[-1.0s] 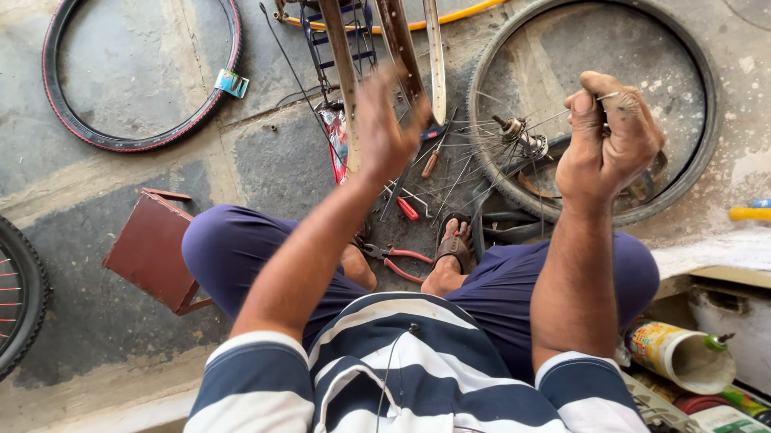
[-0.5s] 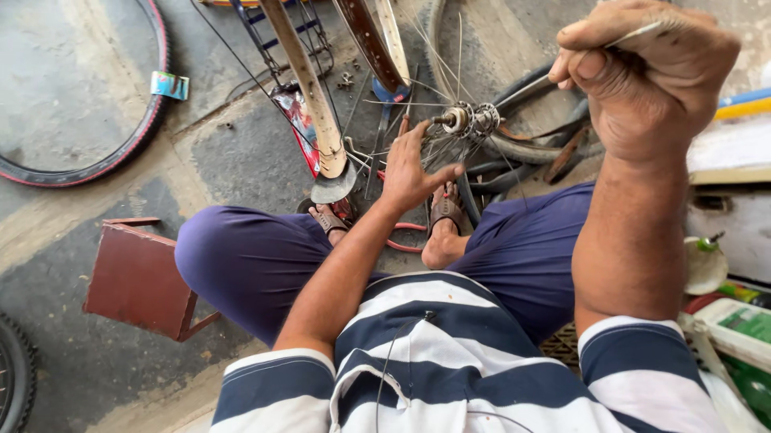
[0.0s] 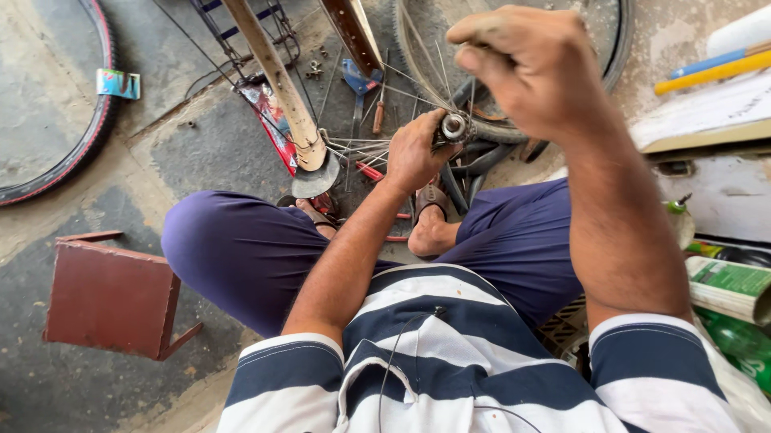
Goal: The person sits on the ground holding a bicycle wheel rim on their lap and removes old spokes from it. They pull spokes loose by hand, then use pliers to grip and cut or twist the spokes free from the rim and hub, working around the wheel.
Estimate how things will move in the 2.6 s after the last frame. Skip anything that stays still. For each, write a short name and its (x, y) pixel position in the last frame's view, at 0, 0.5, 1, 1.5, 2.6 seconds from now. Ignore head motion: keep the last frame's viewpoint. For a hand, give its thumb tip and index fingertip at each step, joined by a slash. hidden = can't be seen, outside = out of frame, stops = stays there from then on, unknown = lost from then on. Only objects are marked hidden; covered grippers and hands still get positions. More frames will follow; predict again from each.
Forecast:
metal wheel hub with spokes: (452, 127) (444, 114) (447, 126) (455, 135) (429, 118)
left hand: (459, 147)/(443, 110) (454, 133)/(434, 96) (451, 148)/(443, 106) (455, 155)/(449, 116) (438, 140)/(420, 103)
right hand: (466, 55)/(460, 47) (471, 114)/(472, 91) (480, 86)/(477, 91) (480, 81)/(479, 77) (450, 119)/(462, 111)

